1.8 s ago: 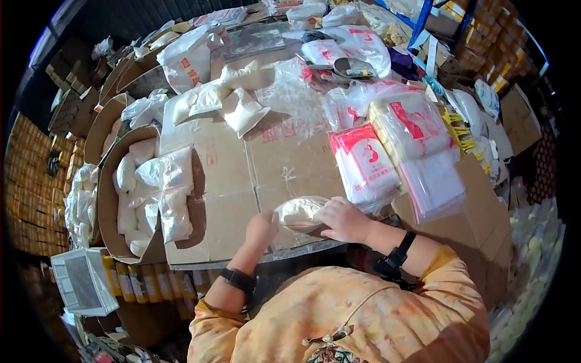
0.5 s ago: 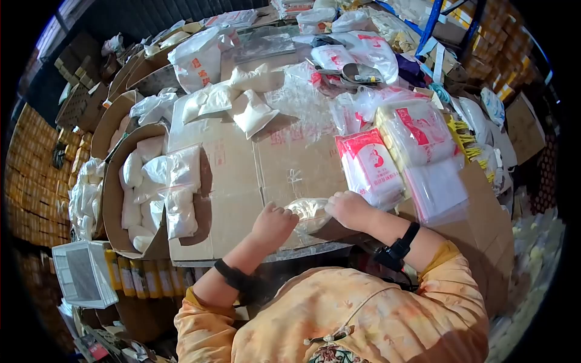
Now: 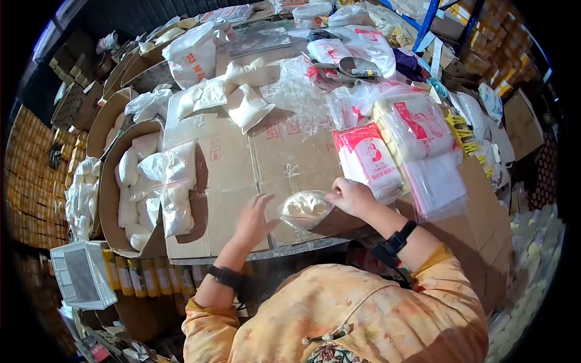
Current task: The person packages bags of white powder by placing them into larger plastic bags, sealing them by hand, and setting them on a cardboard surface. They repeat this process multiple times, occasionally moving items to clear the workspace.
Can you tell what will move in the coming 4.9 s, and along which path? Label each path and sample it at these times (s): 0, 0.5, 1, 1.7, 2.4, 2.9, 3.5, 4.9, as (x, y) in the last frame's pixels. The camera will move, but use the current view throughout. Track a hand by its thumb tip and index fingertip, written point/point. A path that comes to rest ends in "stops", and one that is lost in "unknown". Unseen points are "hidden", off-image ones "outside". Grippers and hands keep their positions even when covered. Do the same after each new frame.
white powder pack in clear zip bag: (306, 210) (311, 211) (312, 211) (305, 219) (301, 224) (300, 224) (307, 217) (307, 218)
left hand: (277, 217)/(273, 204) (282, 216)/(276, 211) (293, 223)/(293, 201) (279, 216)/(283, 214) (272, 213)/(274, 216) (274, 216)/(275, 215) (277, 217)/(276, 214) (267, 237)/(266, 232)
right hand: (331, 195)/(339, 192) (332, 192)/(338, 193) (325, 220)/(319, 194) (322, 201)/(318, 202) (280, 215)/(284, 208) (279, 215)/(280, 212) (339, 199)/(339, 200) (333, 208)/(328, 195)

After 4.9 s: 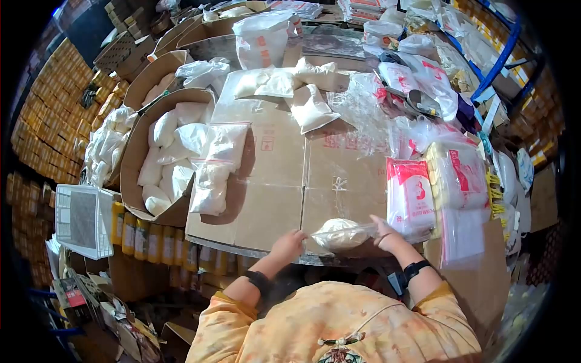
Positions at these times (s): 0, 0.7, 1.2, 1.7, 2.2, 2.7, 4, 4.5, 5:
white powder pack in clear zip bag: (341, 235) (278, 182) (255, 148) stops
clear zip bag with red seal line: (463, 236) (463, 236) (463, 236) (463, 236) (474, 237) (431, 197) (388, 232) (395, 228) (389, 230)
left hand: (304, 244)/(304, 239) (254, 188)/(250, 175) (201, 221)/(261, 273) (483, 333)/outside (413, 238)/(410, 242) (409, 228)/(412, 212) (395, 220)/(394, 221) (400, 222)/(398, 222) (396, 225)/(395, 225)
right hand: (371, 233)/(370, 219) (289, 184)/(288, 172) (356, 209)/(356, 212) (457, 241)/(462, 234) (478, 245)/(477, 245) (428, 233)/(425, 229) (403, 234)/(401, 221) (409, 233)/(407, 223) (404, 230)/(398, 221)

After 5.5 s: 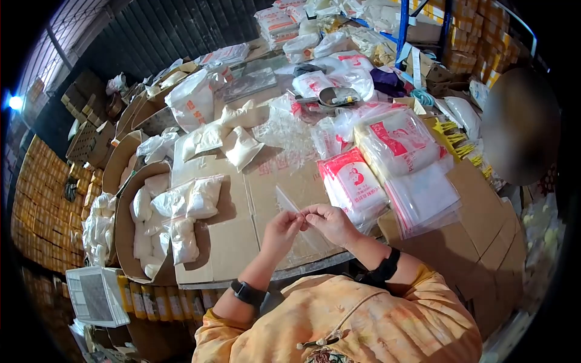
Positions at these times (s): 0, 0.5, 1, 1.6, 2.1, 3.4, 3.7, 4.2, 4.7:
clear zip bag with red seal line: (300, 223) (298, 224) (297, 224) (295, 228) (289, 236) (282, 235) (257, 227) (209, 230) (195, 258)
left hand: (300, 219)/(301, 220) (299, 219)/(299, 221) (299, 222)/(300, 223) (297, 231)/(298, 227) (289, 233)/(290, 231) (283, 227)/(290, 235) (260, 230)/(264, 239) (199, 243)/(197, 241) (184, 261)/(184, 264)
right hand: (308, 217)/(301, 215) (308, 222)/(302, 218) (312, 219)/(303, 219) (302, 229)/(300, 224) (295, 236)/(298, 233) (287, 236)/(285, 239) (272, 221)/(274, 226) (246, 178)/(247, 181) (250, 160)/(249, 163)

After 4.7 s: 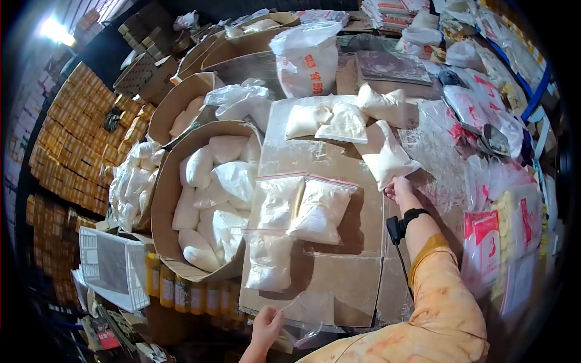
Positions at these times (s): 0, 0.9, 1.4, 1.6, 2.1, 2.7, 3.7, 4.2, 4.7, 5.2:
clear zip bag with red seal line: (307, 318) (346, 308) (385, 287) (417, 283) (405, 294) (391, 284) (410, 273) (406, 280) (412, 263) (418, 308)
small bag of white powder: (388, 158) (416, 260) (451, 288) (475, 314) (437, 309) (419, 303) (416, 303) (409, 302) (409, 277) (423, 313)
left hand: (281, 312)/(279, 314) (325, 303)/(321, 306) (366, 289)/(361, 291) (406, 279)/(400, 280) (412, 292)/(407, 288) (405, 274)/(403, 273) (411, 294)/(412, 290) (388, 294)/(385, 293) (387, 286)/(384, 285) (394, 305)/(398, 306)
right hand: (393, 176)/(390, 180) (430, 254)/(440, 245) (441, 297)/(443, 284) (468, 329)/(468, 317) (428, 317)/(430, 306) (416, 285)/(414, 286) (427, 285)/(426, 282) (422, 294)/(421, 291) (418, 286)/(415, 280) (433, 295)/(426, 302)

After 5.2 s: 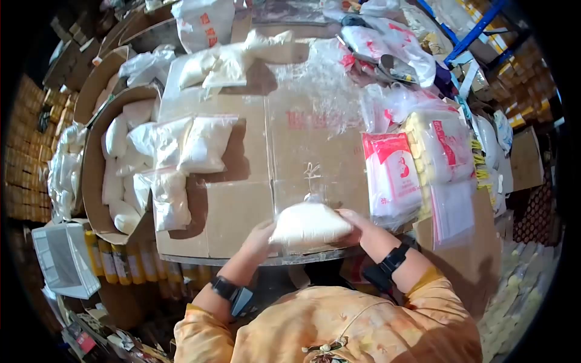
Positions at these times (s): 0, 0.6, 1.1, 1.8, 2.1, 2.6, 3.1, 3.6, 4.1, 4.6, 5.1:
clear zip bag with red seal line: (310, 225) (324, 227) (333, 238) (334, 238) (326, 235) (327, 245) (324, 243) (328, 242) (321, 246) (326, 246) (325, 242)
small bag of white powder: (310, 226) (324, 226) (333, 237) (333, 238) (326, 234) (327, 244) (324, 242) (326, 242) (320, 246) (323, 246) (322, 242)
left hand: (280, 221)/(287, 224) (288, 224)/(290, 233) (320, 247)/(316, 236) (310, 260)/(310, 257) (307, 256)/(309, 254) (294, 257)/(295, 254) (297, 235)/(293, 232) (301, 250)/(308, 244) (304, 238)/(304, 239) (299, 246)/(302, 243) (287, 231)/(287, 228)
right hand: (326, 210)/(319, 218) (352, 221)/(351, 231) (354, 221)/(355, 218) (360, 240)/(358, 238) (344, 240)/(342, 233) (362, 241)/(363, 240) (345, 252)/(346, 243) (330, 245)/(331, 243) (329, 247)/(329, 243) (320, 244)/(319, 242) (322, 248)/(320, 247)

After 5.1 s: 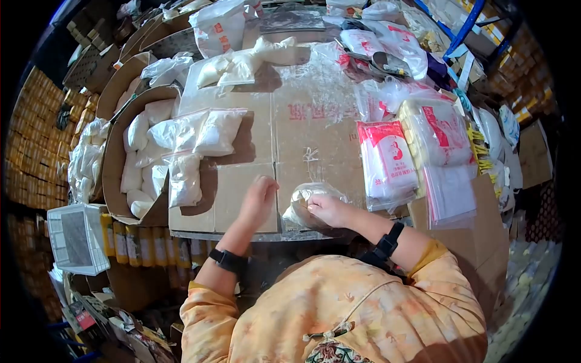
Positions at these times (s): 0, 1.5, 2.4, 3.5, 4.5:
clear zip bag with red seal line: (313, 205) (315, 207) (316, 207) (312, 199) (292, 200)
small bag of white powder: (310, 205) (314, 207) (317, 206) (310, 201) (293, 203)
left hand: (278, 190)/(278, 188) (289, 185)/(285, 181) (292, 220)/(295, 215) (295, 205)/(300, 200) (277, 197)/(279, 195)
right hand: (309, 210)/(309, 211) (335, 189)/(339, 186) (341, 207)/(338, 202) (324, 198)/(321, 195) (285, 196)/(287, 191)

